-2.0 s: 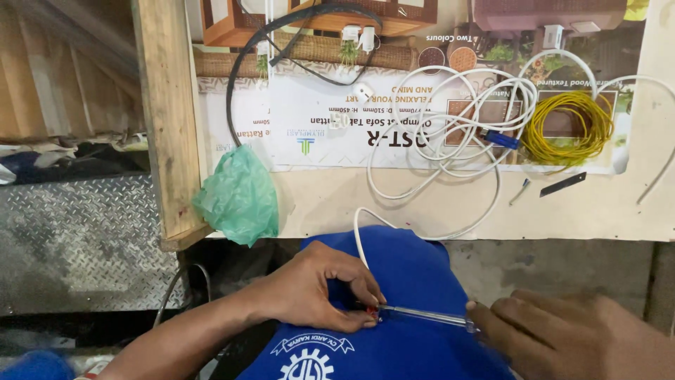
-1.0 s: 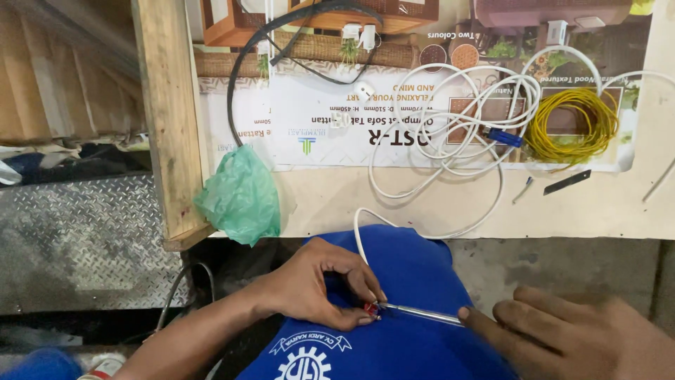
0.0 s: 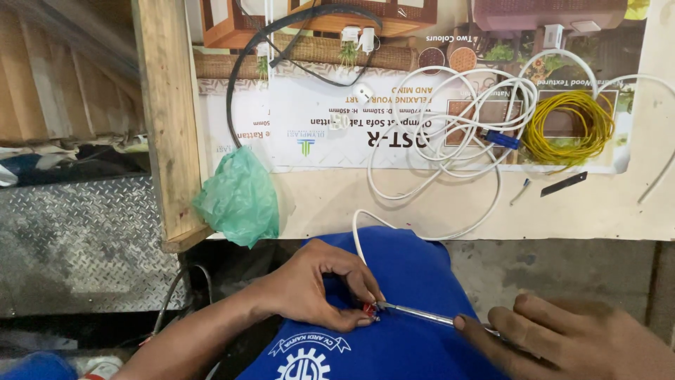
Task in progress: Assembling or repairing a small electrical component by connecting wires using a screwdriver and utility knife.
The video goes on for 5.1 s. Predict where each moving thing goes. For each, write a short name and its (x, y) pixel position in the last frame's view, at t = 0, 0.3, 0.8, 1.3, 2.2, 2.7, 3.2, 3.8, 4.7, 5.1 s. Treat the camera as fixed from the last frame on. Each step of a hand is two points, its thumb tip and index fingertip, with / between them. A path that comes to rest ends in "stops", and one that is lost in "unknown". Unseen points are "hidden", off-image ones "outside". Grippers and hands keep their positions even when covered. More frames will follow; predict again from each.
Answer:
clear-handled tester screwdriver: (448, 322) (448, 322) (449, 322) (447, 324) (446, 321) (446, 323) (443, 323) (442, 326) (443, 319) (445, 302)
small red plug insert with metal pins: (369, 310) (369, 311) (370, 310) (369, 310) (369, 308) (370, 308) (369, 306) (371, 307) (371, 312) (372, 293)
left hand: (360, 323)/(359, 307) (361, 322)/(362, 308) (361, 321)/(362, 305) (361, 322)/(362, 308) (361, 322)/(360, 306) (359, 321)/(360, 307) (361, 320)/(362, 305) (365, 318)/(360, 305) (363, 322)/(365, 311) (367, 304)/(369, 291)
right hand: (518, 349)/(464, 331) (516, 351)/(464, 332) (516, 348)/(465, 331) (518, 356)/(464, 337) (522, 343)/(454, 339) (522, 342)/(455, 342) (523, 327)/(458, 340) (509, 345)/(454, 331) (488, 353)/(449, 316) (484, 334)/(459, 303)

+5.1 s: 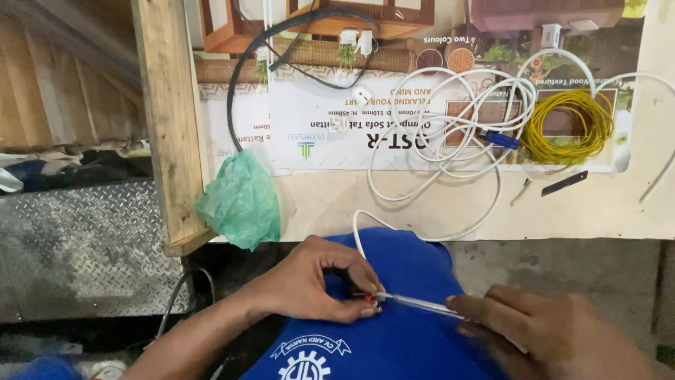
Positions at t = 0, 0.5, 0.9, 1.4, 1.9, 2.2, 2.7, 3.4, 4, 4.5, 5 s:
clear-handled tester screwdriver: (445, 310) (479, 195) (389, 184) (407, 197) (400, 208) (401, 206) (422, 200) (413, 225) stops
small red plug insert with metal pins: (371, 301) (329, 178) (357, 195) (360, 212) (356, 209) (352, 214) (329, 189) (331, 199) (334, 198) stops
long white electrical cable: (459, 139) (461, 135) (481, 136) (482, 140) (483, 141) (486, 139) (472, 138) (471, 141) (477, 137) (481, 135) (481, 132)
left hand: (366, 312)/(368, 299) (314, 174)/(328, 161) (345, 194)/(354, 180) (350, 221)/(351, 190) (344, 211)/(361, 184) (339, 212)/(359, 195) (312, 187)/(330, 168) (322, 201)/(339, 177) (329, 203)/(338, 176) (328, 201)/(341, 175) (329, 199)/(341, 172)
right hand: (485, 342)/(458, 310) (504, 241)/(496, 207) (361, 219)/(367, 201) (378, 227)/(380, 205) (378, 230)/(377, 220) (381, 219)/(381, 211) (443, 229)/(421, 175) (451, 263)/(430, 234) (447, 264)/(425, 237) stops

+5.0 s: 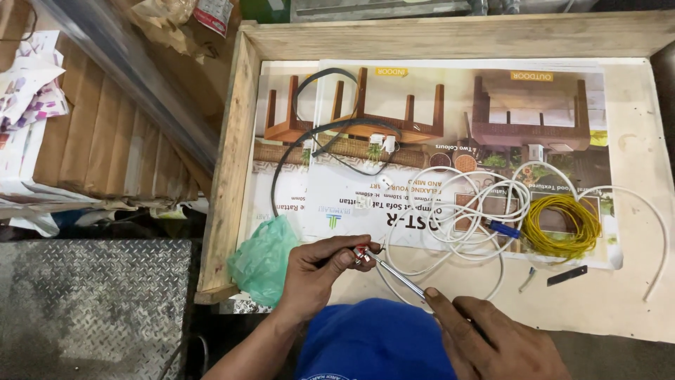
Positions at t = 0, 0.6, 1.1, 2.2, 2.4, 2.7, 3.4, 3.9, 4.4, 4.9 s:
clear-handled tester screwdriver: (419, 291) (414, 290) (413, 292) (411, 276) (476, 241) (410, 218) (414, 246) (423, 279) (426, 286) (419, 290)
small red plug insert with metal pins: (361, 253) (359, 255) (360, 257) (363, 244) (351, 220) (375, 229) (366, 235) (355, 238) (362, 243) (360, 252)
long white electrical cable: (469, 215) (469, 216) (471, 215) (471, 214) (474, 217) (472, 218) (473, 226) (459, 226) (464, 232) (459, 229)
left hand: (355, 256)/(366, 237) (354, 258)/(363, 237) (355, 261)/(363, 241) (357, 245)/(366, 227) (339, 217)/(352, 207) (362, 228)/(369, 219) (369, 253)/(365, 219) (351, 249)/(358, 221) (361, 252)/(369, 227) (355, 258)/(368, 238)
right hand: (447, 328)/(432, 291) (452, 331)/(426, 291) (454, 335)/(422, 290) (438, 312)/(421, 269) (464, 273)/(467, 255) (387, 240)/(382, 220) (380, 261)/(382, 249) (438, 304)/(429, 276) (442, 310)/(430, 281) (441, 320)/(425, 292)

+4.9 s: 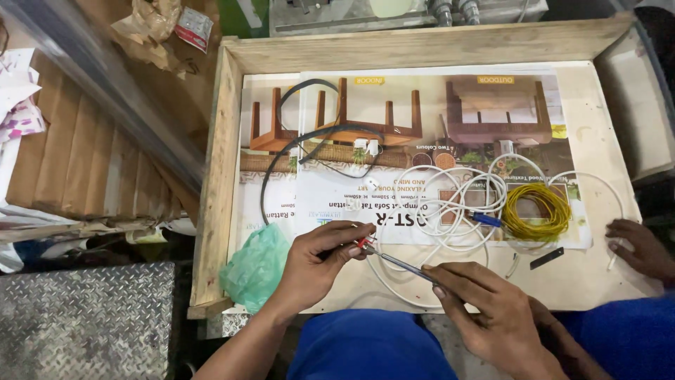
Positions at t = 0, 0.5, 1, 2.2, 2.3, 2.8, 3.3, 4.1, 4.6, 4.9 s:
clear-handled tester screwdriver: (420, 273) (419, 297) (443, 299) (467, 282) (467, 280) (464, 274) (464, 278) (456, 291) (451, 284) (449, 286)
small red plug insert with metal pins: (364, 243) (365, 256) (391, 252) (410, 242) (410, 241) (404, 233) (410, 237) (411, 244) stops
long white electrical cable: (450, 212) (455, 215) (465, 215) (472, 208) stops
left hand: (359, 250)/(370, 229) (360, 267)/(369, 239) (384, 265)/(397, 231) (407, 252)/(416, 230) (404, 251)/(417, 230) (400, 241)/(407, 220) (406, 247)/(415, 226) (406, 256)/(417, 235) stops
right hand: (442, 297)/(426, 273) (431, 321)/(421, 293) (456, 321)/(445, 295) (479, 304)/(470, 280) (480, 305)/(471, 280) (476, 297)/(469, 271) (482, 300)/(469, 278) (464, 311)/(461, 289) (468, 303)/(462, 291) (463, 300)/(452, 292)

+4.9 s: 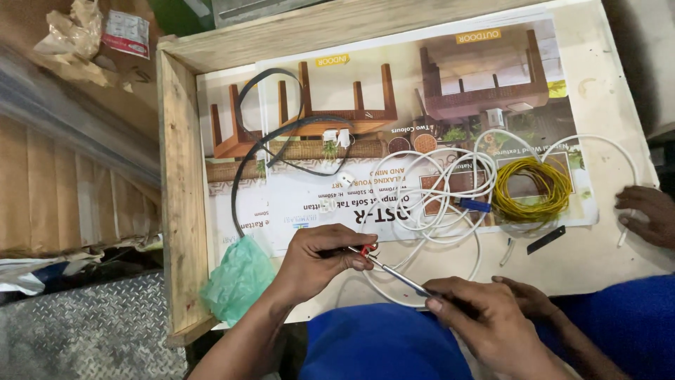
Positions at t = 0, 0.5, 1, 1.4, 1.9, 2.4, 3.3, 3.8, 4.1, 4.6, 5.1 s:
clear-handled tester screwdriver: (421, 289) (424, 291) (456, 250) (405, 257) (406, 254) (401, 251) (401, 247) (392, 263) (384, 276) (420, 229) (411, 245)
small red plug insert with metal pins: (367, 250) (369, 253) (365, 236) (376, 240) (380, 249) (382, 228) (383, 243) (382, 244) (377, 244) (377, 258) (379, 256)
left hand: (364, 264)/(373, 240) (366, 266)/(375, 243) (364, 250)/(368, 222) (374, 259)/(378, 228) (383, 266)/(387, 239) (376, 247)/(377, 214) (387, 260)/(388, 223) (385, 260)/(385, 229) (377, 261)/(383, 227) (377, 271)/(377, 243) (381, 273)/(360, 270)
right hand: (435, 306)/(425, 294) (436, 311)/(426, 289) (426, 267)/(429, 254) (409, 260)/(398, 244) (405, 264)/(400, 244) (408, 261)/(404, 245) (400, 235)/(391, 239) (400, 240)/(391, 240) (399, 253)/(392, 238) (390, 263)/(389, 256) (394, 271)/(391, 259)

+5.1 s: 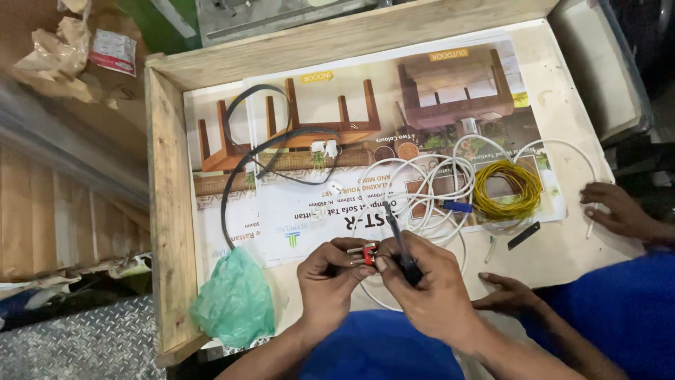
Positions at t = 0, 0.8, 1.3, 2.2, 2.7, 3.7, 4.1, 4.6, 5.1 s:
clear-handled tester screwdriver: (399, 241) (402, 240) (394, 243) (395, 252) (399, 249) (410, 226) (419, 233) (393, 250) (367, 261)
small red plug insert with metal pins: (368, 255) (370, 257) (370, 263) (366, 262) (372, 263) (358, 259) (344, 260) (348, 266) (346, 268)
left hand: (371, 272)/(351, 270) (375, 274)/(369, 245) (374, 281)/(370, 250) (372, 279)/(370, 242) (376, 286)/(375, 262) (379, 275)/(380, 245) (370, 258)/(356, 240) (372, 264)/(362, 241) (372, 271)/(371, 243)
right hand: (385, 266)/(381, 255) (384, 270)/(382, 259) (390, 279)/(384, 268) (380, 281)/(380, 265) (390, 282)/(383, 261) (399, 255)/(393, 244) (397, 257)/(392, 249) (388, 263)/(383, 250) (383, 262)/(383, 248)

